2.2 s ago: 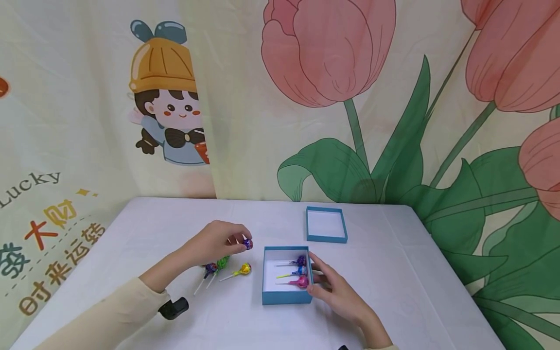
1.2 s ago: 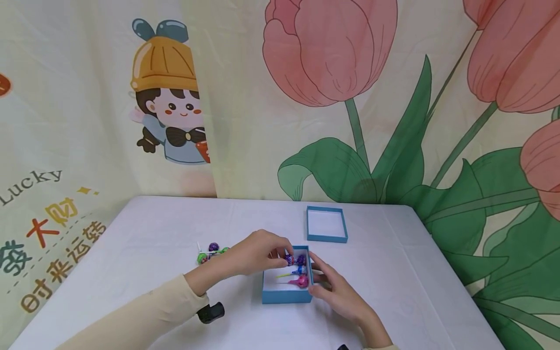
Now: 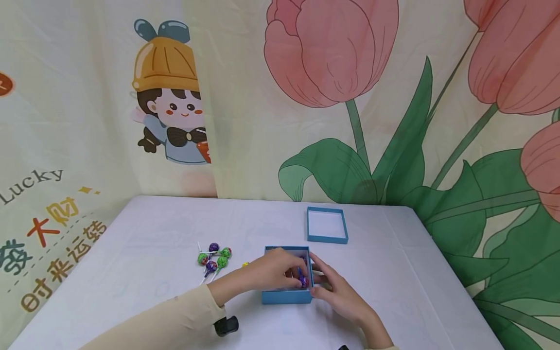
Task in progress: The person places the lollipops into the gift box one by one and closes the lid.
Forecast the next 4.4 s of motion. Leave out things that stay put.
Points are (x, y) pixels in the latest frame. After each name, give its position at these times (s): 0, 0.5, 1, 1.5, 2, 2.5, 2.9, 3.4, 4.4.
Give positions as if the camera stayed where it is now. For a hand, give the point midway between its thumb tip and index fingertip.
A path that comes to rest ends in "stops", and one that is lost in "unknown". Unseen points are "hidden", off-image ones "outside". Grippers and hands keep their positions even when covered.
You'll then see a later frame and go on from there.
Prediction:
left hand: (289, 279) (290, 282) (291, 284) (289, 279) (262, 242) (229, 236) (219, 240) (216, 246) (215, 250)

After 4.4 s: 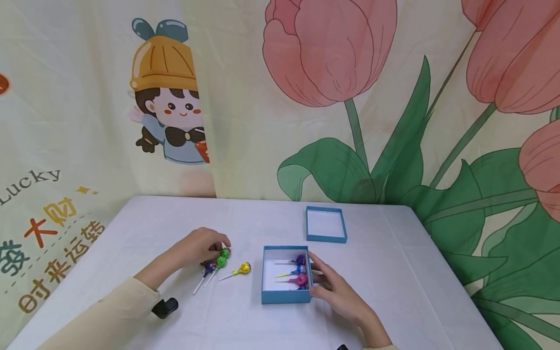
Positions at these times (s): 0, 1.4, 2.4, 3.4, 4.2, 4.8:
green lollipop: (225, 253) (239, 246) (285, 249) (292, 260) (292, 264) (291, 265)
left hand: (214, 250) (226, 244) (271, 247) (278, 255) stops

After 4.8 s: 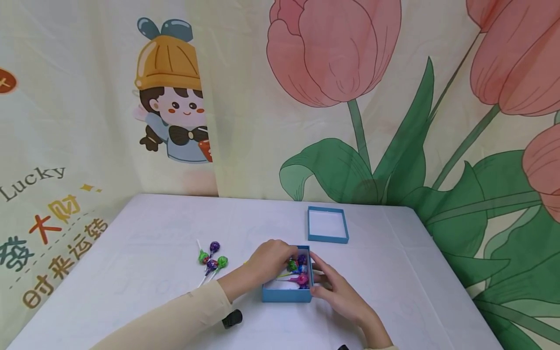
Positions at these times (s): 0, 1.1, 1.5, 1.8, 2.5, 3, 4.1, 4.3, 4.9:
green lollipop with red label: (204, 258) (204, 258) (204, 258) (204, 258) (203, 256) (202, 258) (205, 251) (207, 248) (253, 243)
left hand: (279, 258) (234, 225) (213, 232) (203, 239) (196, 254) (192, 255) (194, 249) (197, 247) (242, 245)

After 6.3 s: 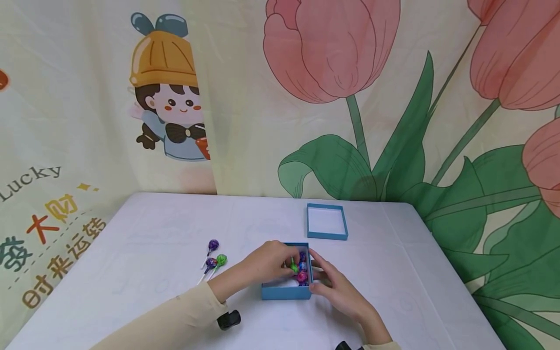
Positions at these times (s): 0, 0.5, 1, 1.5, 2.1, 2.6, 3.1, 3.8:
left hand: (281, 267) (281, 267) (280, 267) (279, 262) (255, 238) (219, 232) (201, 241) (204, 245)

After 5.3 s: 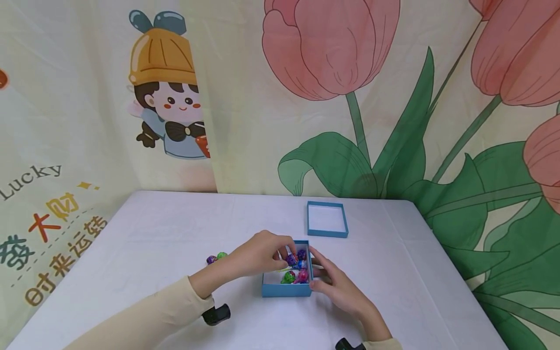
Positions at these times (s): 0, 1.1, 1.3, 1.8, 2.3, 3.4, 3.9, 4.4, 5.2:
dark purple lollipop: (291, 260) (292, 278) stops
left hand: (278, 258) (278, 277) (278, 276) (277, 276) (276, 273) (228, 237) (206, 247) (202, 260) (199, 261)

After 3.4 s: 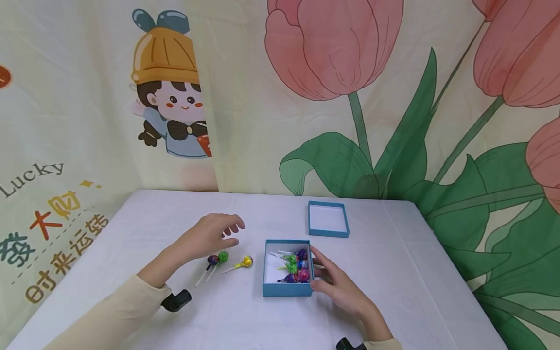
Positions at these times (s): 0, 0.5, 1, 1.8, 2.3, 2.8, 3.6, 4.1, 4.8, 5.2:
purple lollipop with red label: (213, 260) (213, 260) (213, 259) (212, 260) (219, 245) (253, 236) (296, 249) (295, 257) (294, 262) (294, 262)
left hand: (229, 236) (207, 246) (203, 259) (200, 260) (207, 245) (240, 238) (281, 246) (280, 254) (279, 259) (279, 259)

